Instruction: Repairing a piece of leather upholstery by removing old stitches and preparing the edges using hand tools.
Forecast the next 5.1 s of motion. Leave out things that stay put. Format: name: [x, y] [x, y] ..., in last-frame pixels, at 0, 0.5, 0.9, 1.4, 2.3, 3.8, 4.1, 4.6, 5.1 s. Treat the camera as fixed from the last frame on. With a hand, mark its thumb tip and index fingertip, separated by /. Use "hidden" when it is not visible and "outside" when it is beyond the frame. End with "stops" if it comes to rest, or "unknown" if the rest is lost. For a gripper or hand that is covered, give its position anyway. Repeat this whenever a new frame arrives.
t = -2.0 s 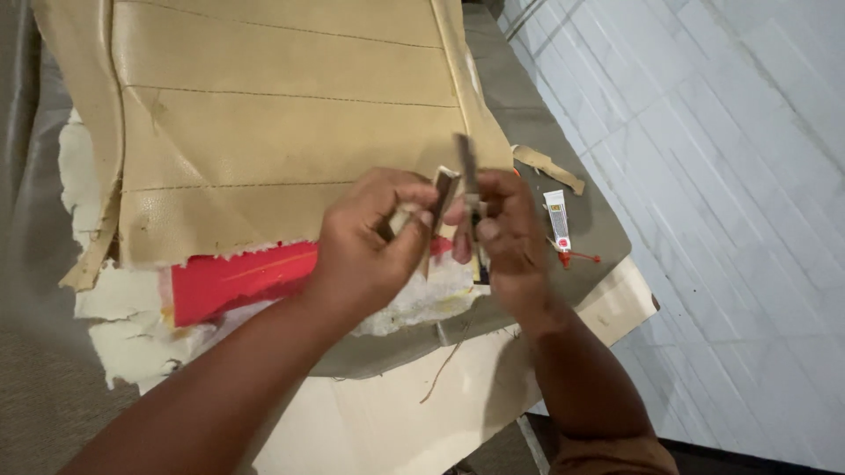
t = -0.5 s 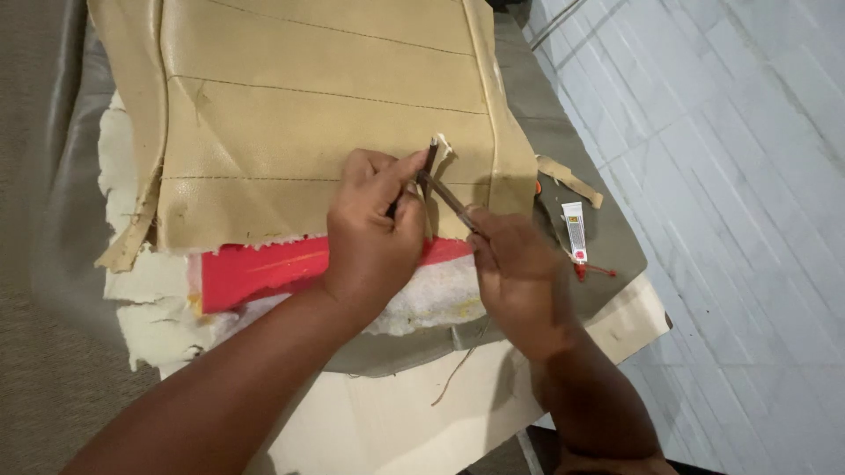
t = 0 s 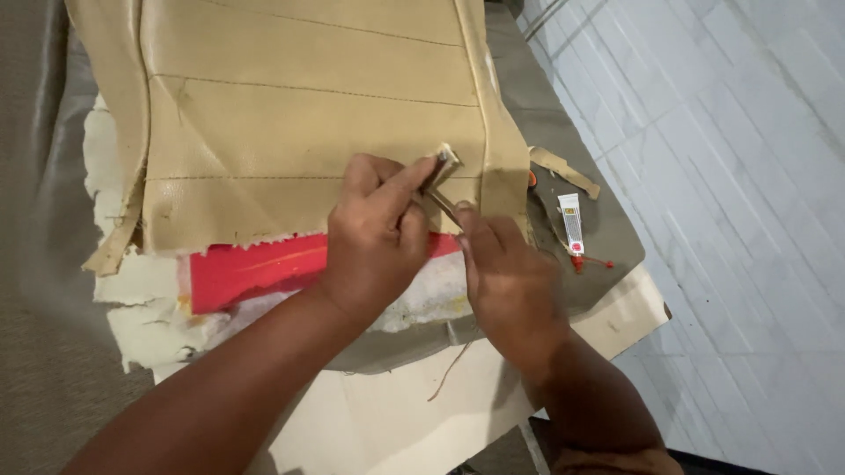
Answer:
yellow utility knife: [450, 210] [433, 226] [493, 217] [490, 221] [601, 242] [542, 230] [530, 242] [584, 187] [511, 215]
small tan leather scrap with white backing: [438, 169] [430, 186] [435, 211] [429, 178] [445, 179] [476, 237] [469, 248] [442, 260] [440, 273]
left hand: [404, 196]/[432, 163] [401, 201]/[428, 159] [426, 206]/[433, 174] [435, 188]/[443, 200] [448, 184]/[453, 178] [471, 242]/[466, 260] [465, 226]/[465, 220] [445, 211]/[453, 197] [434, 198]/[456, 191]
right hand: [461, 238]/[458, 213] [451, 244]/[445, 225] [450, 224]/[471, 196] [446, 234]/[473, 202] [496, 228]/[480, 226] [485, 218]/[485, 211] [477, 221]/[484, 217] [542, 170]/[553, 166] [509, 227]/[506, 204]

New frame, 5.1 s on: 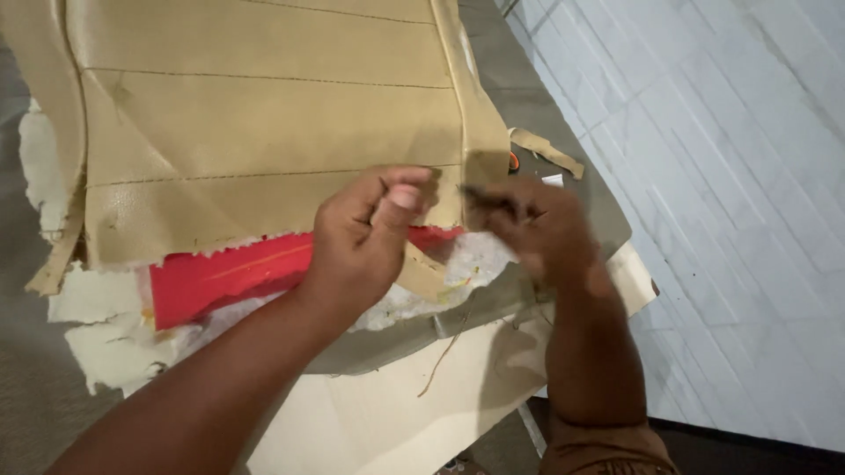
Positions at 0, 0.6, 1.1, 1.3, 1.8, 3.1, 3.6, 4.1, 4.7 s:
yellow utility knife: [494, 202] [516, 212] [530, 213] [504, 236] [497, 241] [516, 225] [551, 219] [509, 255] [523, 234]
small tan leather scrap with white backing: [420, 268] [426, 217] [432, 216] [431, 218] [430, 218] [437, 225] [460, 172] [435, 191] [447, 194]
left hand: [409, 188]/[433, 180] [439, 222]/[423, 148] [441, 219]/[423, 140] [440, 221]/[422, 139] [435, 224]/[420, 141] [456, 234]/[442, 176] [416, 184]/[423, 221] [426, 213]/[436, 225] [435, 216]/[444, 212]
right hand: [493, 215]/[488, 191] [450, 232]/[461, 198] [474, 207]/[476, 200] [469, 207]/[465, 208] [471, 209]/[465, 211] [459, 230]/[466, 225] [492, 194]/[507, 186] [459, 221]/[458, 229] [467, 213]/[470, 209]

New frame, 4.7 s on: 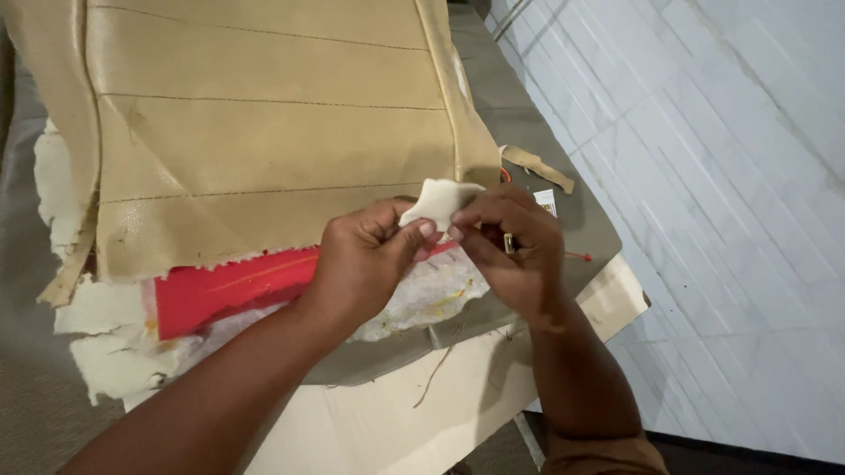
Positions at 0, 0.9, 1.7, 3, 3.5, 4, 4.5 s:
yellow utility knife: [510, 243] hidden [501, 223] [479, 222] [560, 140] [527, 193] [541, 222]
small tan leather scrap with white backing: [440, 206] [451, 230] [416, 266] hidden [524, 177] stops
left hand: [426, 226]/[434, 222] [443, 248]/[441, 254] [413, 224]/[423, 238] [449, 273]/[449, 270] [462, 296]/[466, 278] [454, 295]/[467, 279] [469, 282]/[469, 243]
right hand: [456, 223]/[458, 219] [450, 239]/[457, 245] [476, 232]/[467, 182] [460, 253]/[459, 204] [545, 165]/[557, 141] [525, 171]/[523, 163] [536, 210]/[529, 189]

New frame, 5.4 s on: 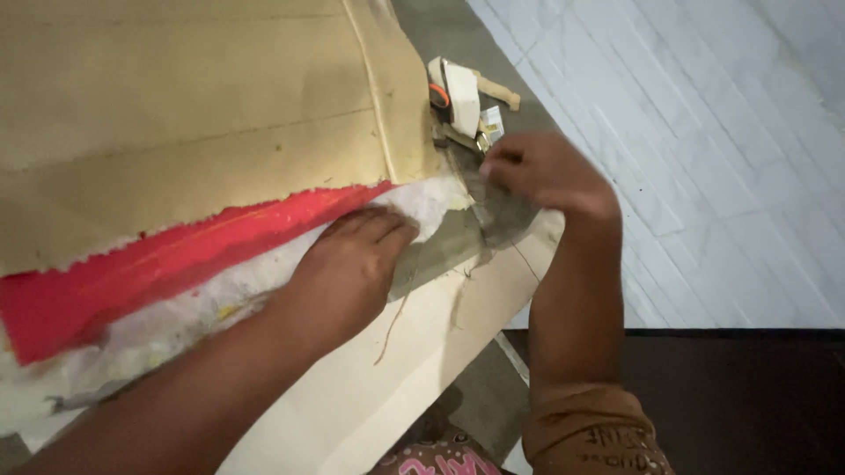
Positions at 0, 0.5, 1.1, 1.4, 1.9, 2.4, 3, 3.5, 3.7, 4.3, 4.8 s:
large tan leather upholstery panel: [185, 92] [185, 92] [185, 92] [185, 92] [185, 92] [185, 92] [185, 92] [185, 92] [185, 92] [98, 80] [108, 77]
sewing needle with brown thread: hidden [498, 171] [383, 165] [363, 202] [260, 180] [210, 108] [404, 211] [405, 202] [391, 185] [399, 156] [395, 161]
left hand: [391, 257]/[412, 235] [403, 259]/[411, 229] [373, 207]/[382, 168] [324, 179]/[343, 183] [238, 139]/[259, 160] [213, 140]/[240, 156] [406, 225]/[407, 234] [395, 234]/[398, 234] [396, 237]/[394, 259] [374, 177]/[397, 205] [372, 190]/[394, 214]
right hand: [485, 171]/[486, 168] [526, 134]/[526, 133] [454, 194]/[450, 186] [448, 192]/[438, 187] [543, 121]/[542, 100] [569, 82]/[580, 49] [444, 172]/[445, 163] [412, 185]/[409, 137] [380, 180]/[375, 164] [439, 154]/[399, 146] [432, 160]/[411, 165]

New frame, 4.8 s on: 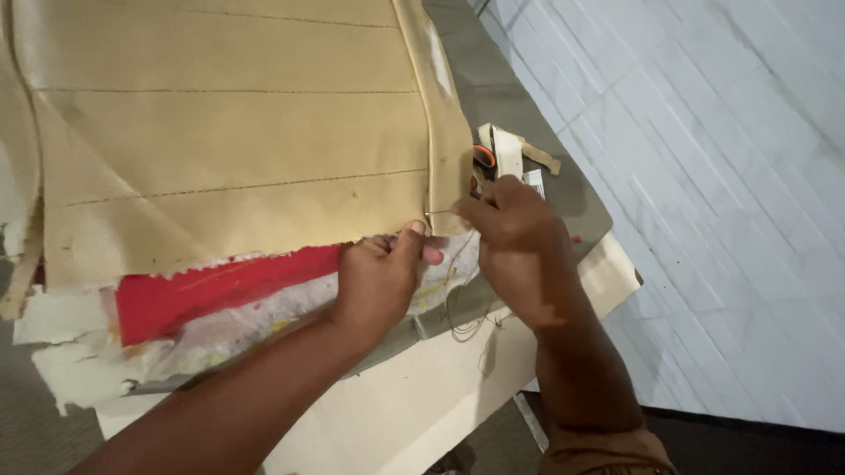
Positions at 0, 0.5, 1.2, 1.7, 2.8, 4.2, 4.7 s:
sewing needle with brown thread: [445, 211] [428, 224] [446, 210] [432, 208] hidden [417, 221] [400, 232]
left hand: [420, 233]/[437, 257] [422, 230]/[430, 263] [398, 220]/[422, 246] [401, 221]/[427, 255] [413, 236]/[418, 272] [407, 223]/[413, 260] [375, 210]/[411, 258]
right hand: [478, 213]/[459, 216] [440, 225]/[433, 227] [459, 207]/[446, 206] [433, 213]/[422, 205] [460, 229]/[468, 232] [410, 231]/[419, 218] [413, 238]/[420, 240]

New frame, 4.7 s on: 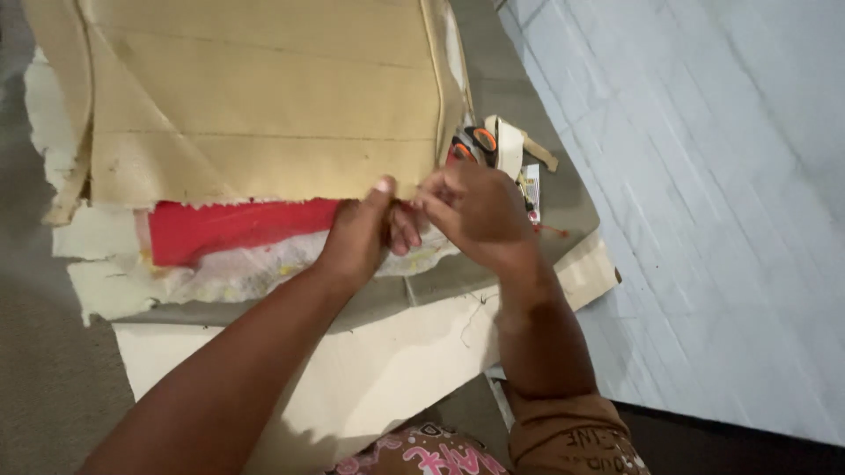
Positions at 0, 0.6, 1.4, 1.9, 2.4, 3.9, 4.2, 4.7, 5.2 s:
sewing needle with brown thread: [408, 201] [417, 195] [429, 187] [431, 187] [428, 186] [389, 181] [367, 175] [381, 193] hidden
left hand: [387, 179]/[415, 227] [409, 185]/[422, 226] [407, 195]/[411, 225] [407, 196]/[411, 226] [401, 195]/[407, 225] [397, 188]/[407, 224] [397, 195]/[398, 228] [399, 197]/[396, 245] [396, 203]/[408, 229]
right hand: [418, 207]/[424, 209] [443, 336]/[423, 316] [449, 191]/[452, 195] [454, 190]/[451, 196] [442, 188]/[439, 181] [422, 181]/[422, 180] [400, 179]/[396, 168] [384, 190]/[383, 186] [404, 235]/[398, 234]

